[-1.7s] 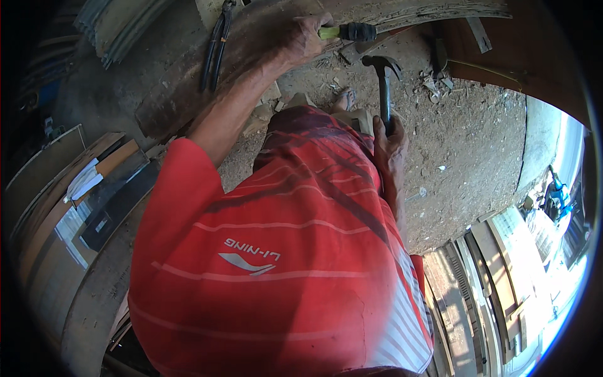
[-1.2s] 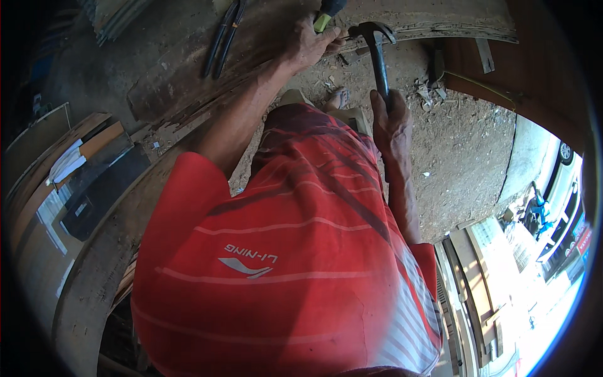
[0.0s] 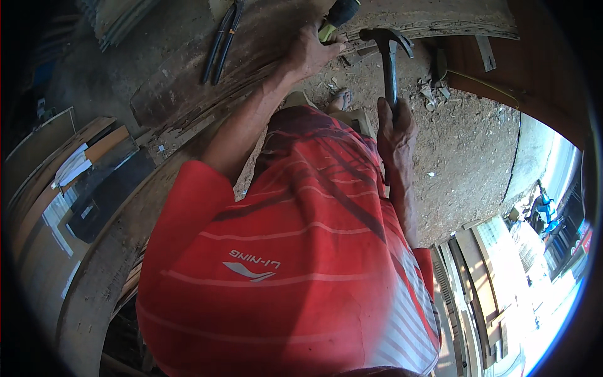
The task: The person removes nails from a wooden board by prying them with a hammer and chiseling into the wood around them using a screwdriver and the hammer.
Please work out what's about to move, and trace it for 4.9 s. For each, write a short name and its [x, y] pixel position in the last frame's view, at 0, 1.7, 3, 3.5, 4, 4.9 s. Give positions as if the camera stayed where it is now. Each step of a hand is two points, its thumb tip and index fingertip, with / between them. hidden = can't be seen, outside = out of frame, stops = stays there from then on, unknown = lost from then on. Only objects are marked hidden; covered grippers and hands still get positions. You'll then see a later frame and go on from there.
claw hammer with black handle: [391, 83] [396, 108] [392, 110] [386, 109] [392, 108] [418, 47]
screwdriver with green and black handle: [332, 25] [347, 33] [334, 29] [327, 42] [329, 38] [320, 42]
left hand: [341, 40]/[335, 29] [338, 42]/[330, 33] [333, 40]/[322, 32] [331, 46]/[326, 38] [330, 43]/[323, 34] [325, 46]/[316, 42]
right hand: [382, 101]/[387, 108] [388, 120]/[390, 126] [386, 122]/[387, 127] [384, 124]/[385, 128] [388, 120]/[389, 123] [362, 48]/[336, 43]

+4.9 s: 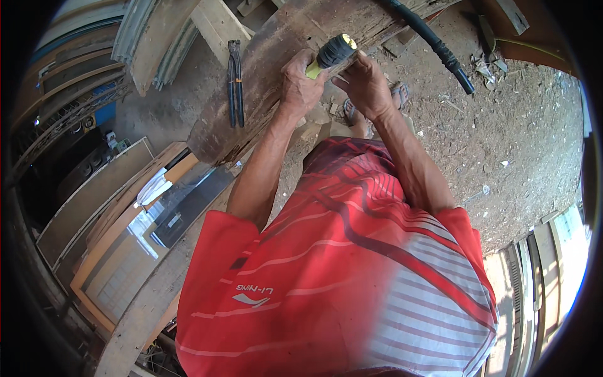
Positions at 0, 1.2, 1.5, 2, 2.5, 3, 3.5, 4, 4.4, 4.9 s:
claw hammer with black handle: [421, 30] [421, 30] [421, 30] [421, 30] [421, 30] [398, 9] [400, 4] outside outside [314, 22]
screwdriver with green and black handle: [320, 63] [323, 69] [324, 68] [276, 51] [292, 90] [279, 84] [272, 75] [271, 83] stops
left hand: [327, 66]/[316, 65] [329, 69]/[318, 67] [330, 67]/[321, 65] [304, 55]/[298, 59] [306, 92]/[296, 99] [287, 86]/[270, 85] [294, 78]/[272, 70] [339, 66]/[333, 54] [333, 65]/[333, 54] [343, 64]/[336, 50]
right hand: [364, 54]/[342, 55] [346, 62]/[334, 63] [345, 63]/[334, 62] [346, 66]/[342, 75] [419, 51]/[427, 23] [414, 39]/[416, 13] [409, 24]/[414, 6] [428, 3]/outside [381, 17]/outside [265, 3]/[285, 8]

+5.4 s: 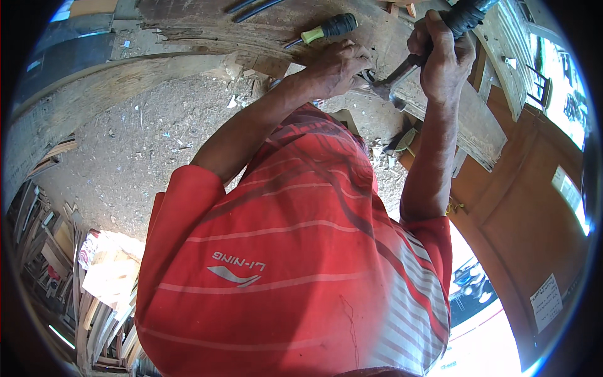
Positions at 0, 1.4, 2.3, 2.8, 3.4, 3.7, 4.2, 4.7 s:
claw hammer with black handle: [422, 55] [474, 154] [415, 155] [416, 159] [417, 158] [417, 158] [416, 148] [417, 143]
left hand: [361, 80]/[370, 68] [363, 84]/[364, 77] [361, 77]/[362, 71] [349, 73]/[346, 70] [356, 75]/[359, 73] [357, 78]/[359, 72] [357, 75]/[363, 72] [357, 74]/[363, 67]
right hand: [433, 17]/[422, 26] [455, 124]/[466, 128] [390, 173]/[407, 155] [416, 174]/[411, 158] [424, 164]/[421, 148] [423, 162]/[421, 147] [414, 148]/[423, 131] [412, 143]/[420, 127]

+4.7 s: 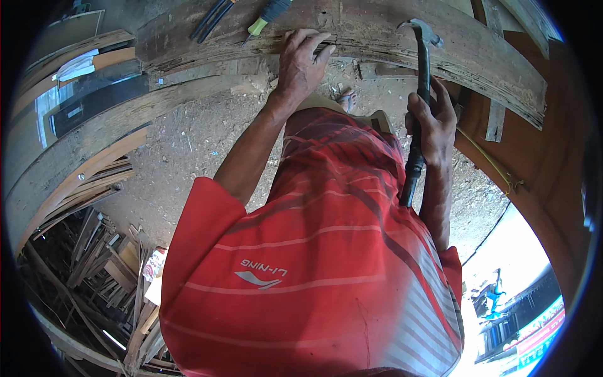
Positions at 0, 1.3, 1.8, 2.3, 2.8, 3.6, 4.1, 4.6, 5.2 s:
claw hammer with black handle: [422, 97] [387, 85] [385, 83] [404, 90] [398, 99] [380, 85] [372, 96] [379, 85] [396, 81]
left hand: [327, 44]/[328, 34] [336, 44]/[334, 41] [336, 45]/[335, 42] [330, 75]/[332, 72] [322, 50]/[326, 40] [320, 48]/[331, 38] [328, 50]/[332, 43] [328, 49]/[333, 51] [286, 54]/[272, 42]
right hand: [411, 97]/[424, 80] [376, 93]/[384, 88] [376, 93]/[383, 83] [396, 99]/[404, 98] [390, 105]/[397, 96] [376, 97]/[383, 81] [365, 100]/[370, 86] [375, 94]/[381, 87] [393, 88]/[396, 86]

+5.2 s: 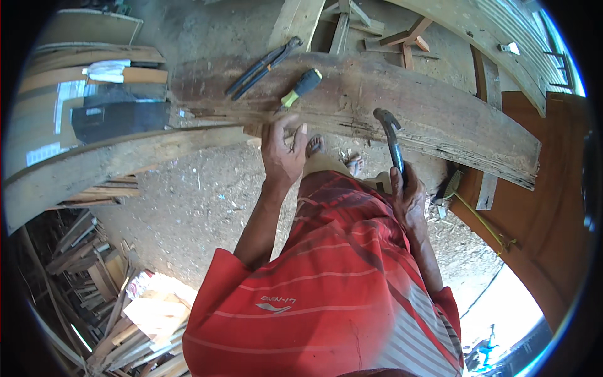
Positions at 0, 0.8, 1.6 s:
claw hammer with black handle: [398, 162] [427, 130] [436, 145]
screwdriver with green and black handle: [295, 92] [259, 75] [390, 15]
black-handled pincers: [263, 69] [278, 54] [417, 10]
left hand: [308, 131]/[298, 118] [262, 82]/[257, 65] [394, 18]/[393, 7]
right hand: [394, 169]/[397, 167] [422, 132]/[423, 133] [432, 144]/[434, 147]

